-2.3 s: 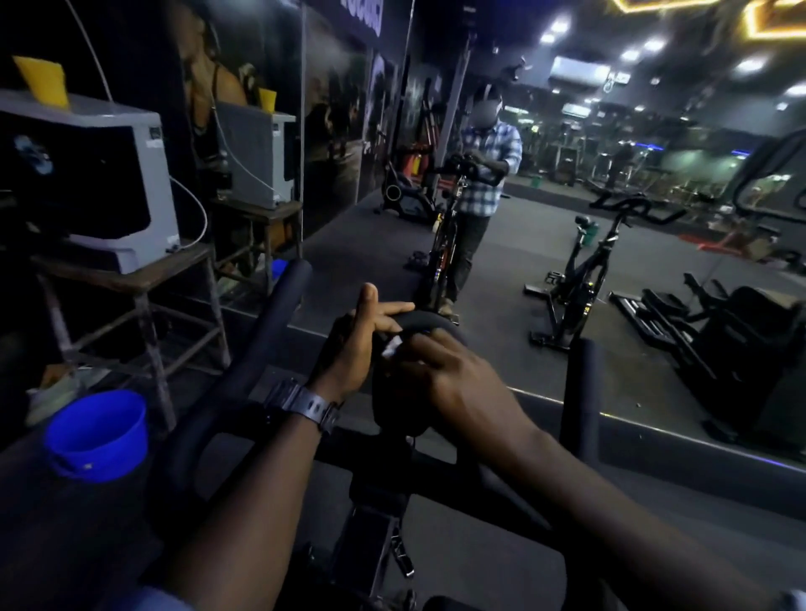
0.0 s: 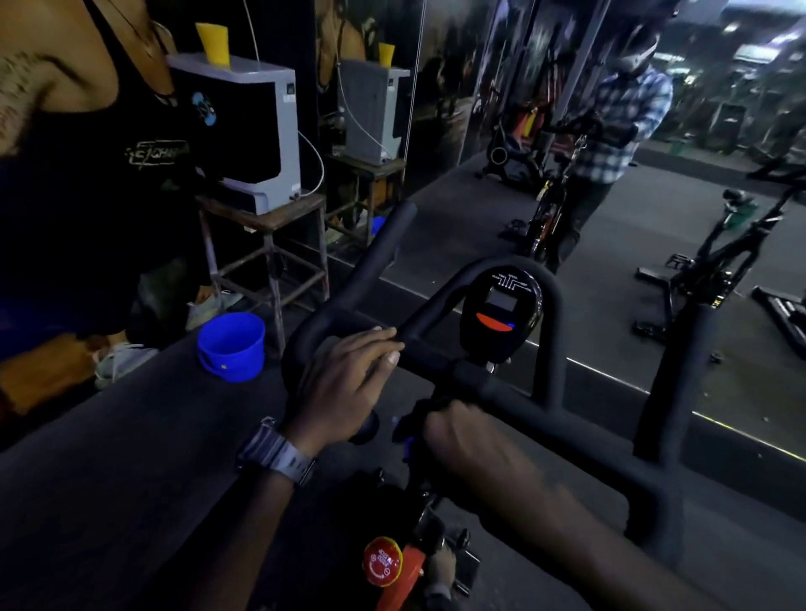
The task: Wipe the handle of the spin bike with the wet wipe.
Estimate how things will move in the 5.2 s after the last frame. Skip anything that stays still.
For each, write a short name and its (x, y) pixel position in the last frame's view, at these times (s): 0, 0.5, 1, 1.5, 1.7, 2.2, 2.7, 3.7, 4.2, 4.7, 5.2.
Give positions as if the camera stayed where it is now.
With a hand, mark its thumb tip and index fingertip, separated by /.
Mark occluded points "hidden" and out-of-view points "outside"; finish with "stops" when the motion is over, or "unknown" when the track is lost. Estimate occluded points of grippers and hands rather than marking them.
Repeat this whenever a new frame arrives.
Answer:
white crumpled wet wipe: hidden hidden (352, 461) (336, 430) (330, 418) (316, 391) hidden hidden hidden (395, 354) (358, 267)
left hand: (393, 350)/(403, 343) (315, 307)/(370, 324) (341, 321)/(389, 349) (293, 309)/(343, 304) (275, 296)/(328, 296) (260, 310)/(315, 304) (279, 265)/(293, 274) (307, 255)/(329, 271) (340, 274)/(350, 288) (339, 273)/(352, 281) (330, 241)/(350, 252)

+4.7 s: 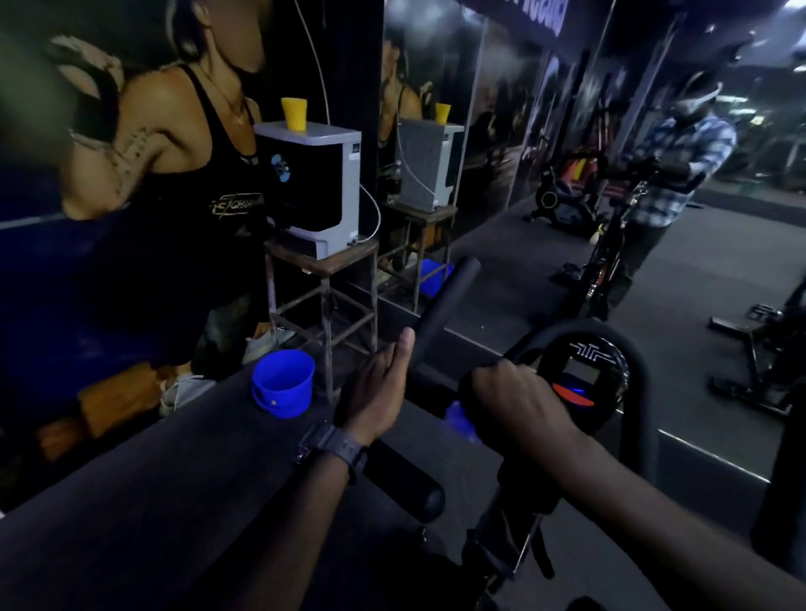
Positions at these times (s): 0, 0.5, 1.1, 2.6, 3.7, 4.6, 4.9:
white crumpled wet wipe: (461, 422) (421, 324) hidden hidden (427, 372) (489, 448) (509, 497)
left hand: (405, 334)/(415, 338) (399, 302)/(413, 309) (400, 303)/(409, 304) (384, 302)/(412, 319) (390, 305)/(423, 337) (468, 389)/(451, 393) (496, 456)/(473, 382)
right hand: (476, 408)/(479, 393) (440, 312)/(440, 311) (420, 318)/(425, 319) (460, 269)/(469, 250) (431, 360)/(433, 352) (509, 460)/(498, 443) (537, 479)/(534, 468)

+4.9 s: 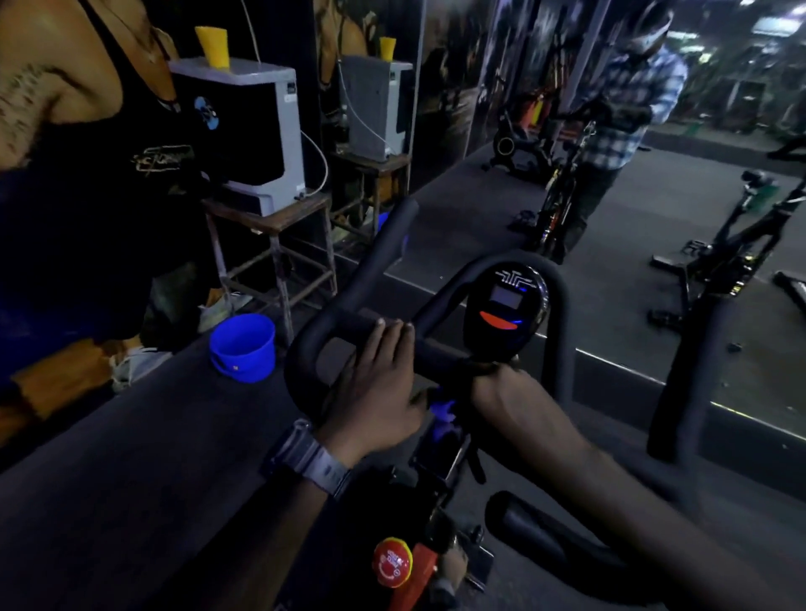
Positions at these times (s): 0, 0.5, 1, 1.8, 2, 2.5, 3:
white crumpled wet wipe: (442, 418) (438, 445) (457, 424) (679, 503) (678, 527) (607, 568) (537, 539)
left hand: (431, 384)/(409, 318) (421, 397)/(454, 347) (437, 406)/(457, 347) (596, 484)/(557, 423) (625, 528)/(584, 489) (574, 567)/(534, 500) (523, 586)/(507, 495)
right hand: (466, 399)/(465, 391) (457, 417)/(460, 402) (482, 406)/(483, 393) (689, 544)/(681, 519) (691, 548)/(679, 536) (618, 576)/(604, 568) (555, 579)/(534, 550)

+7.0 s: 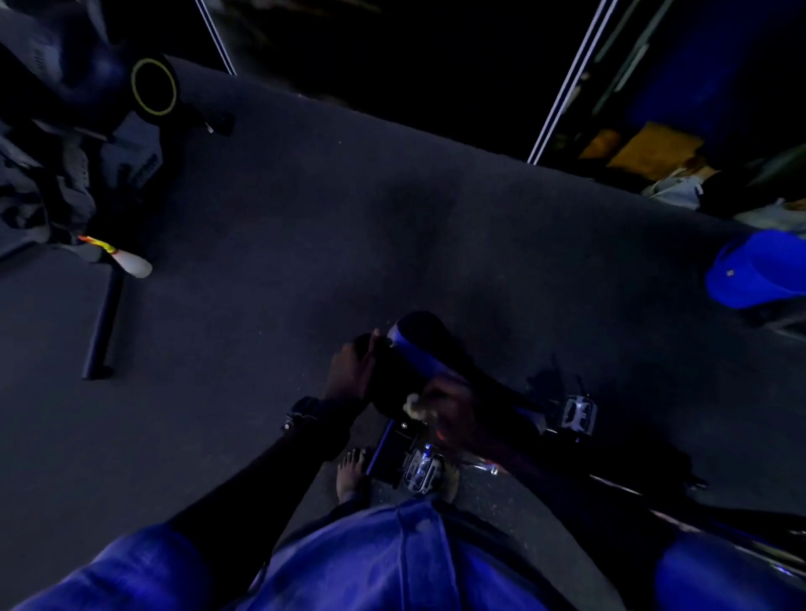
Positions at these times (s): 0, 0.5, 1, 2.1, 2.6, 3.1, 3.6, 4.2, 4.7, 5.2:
white crumpled wet wipe: hidden hidden (508, 433) (513, 385) (503, 379) (390, 322) (367, 396) (465, 348) (491, 371) (507, 378)

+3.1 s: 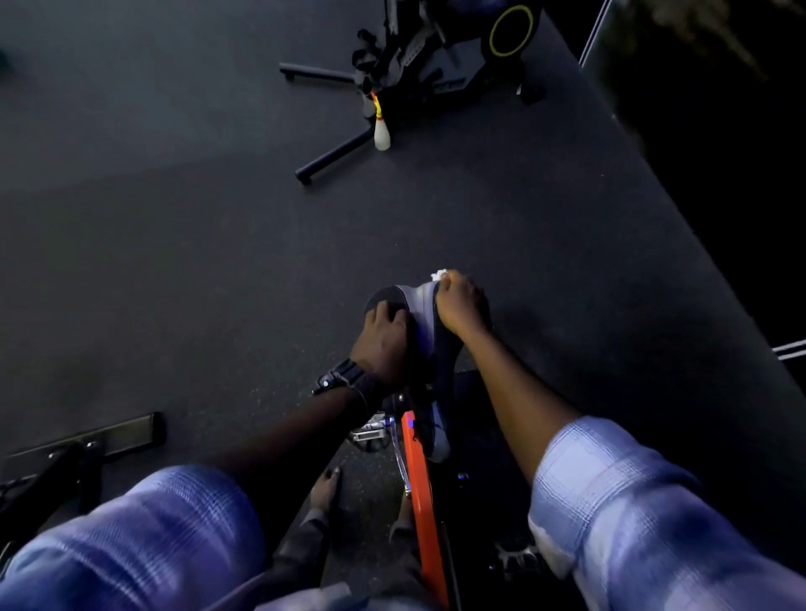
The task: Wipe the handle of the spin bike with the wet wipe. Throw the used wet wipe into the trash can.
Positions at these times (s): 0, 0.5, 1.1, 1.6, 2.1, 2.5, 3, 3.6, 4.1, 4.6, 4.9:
white crumpled wet wipe: (440, 276) (369, 297) (466, 353) (459, 383) (457, 392) outside outside outside outside outside outside
left hand: (424, 354)/(404, 324) (413, 364)/(403, 343) (415, 359)/(402, 330) (412, 354)/(403, 326) (401, 333)/(396, 314) outside unknown
right hand: (448, 274)/(438, 275) (376, 295)/(368, 292) (465, 364)/(457, 360) (458, 387)/(455, 399) (451, 385)/(464, 404) outside outside outside outside outside outside

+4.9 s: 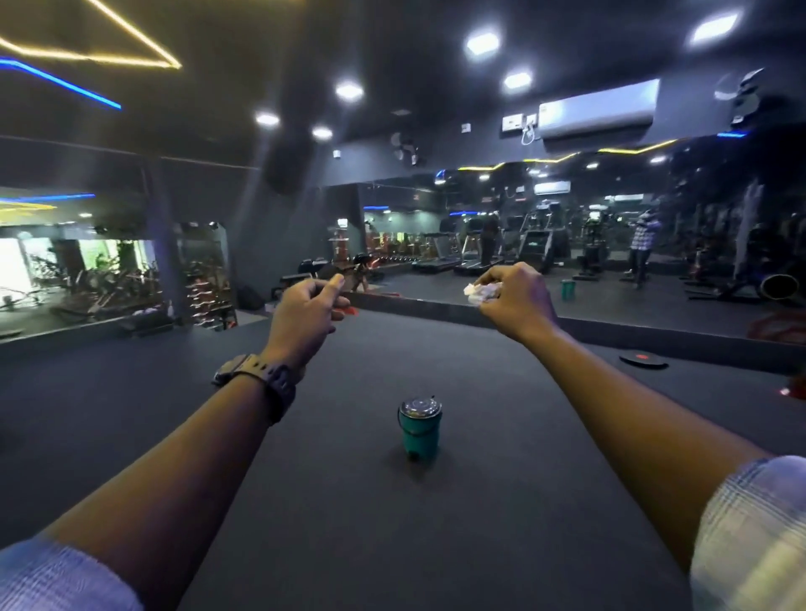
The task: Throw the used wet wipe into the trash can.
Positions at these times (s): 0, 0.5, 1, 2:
white crumpled wet wipe: (480, 292) (413, 289) (411, 294) (410, 328)
left hand: (340, 274)/(347, 294) (339, 268)/(343, 279) (362, 277)/(364, 284) (385, 300)/(386, 305)
right hand: (477, 304)/(473, 293) (411, 292)/(413, 286) (408, 295)/(411, 292) (408, 328)/(411, 328)

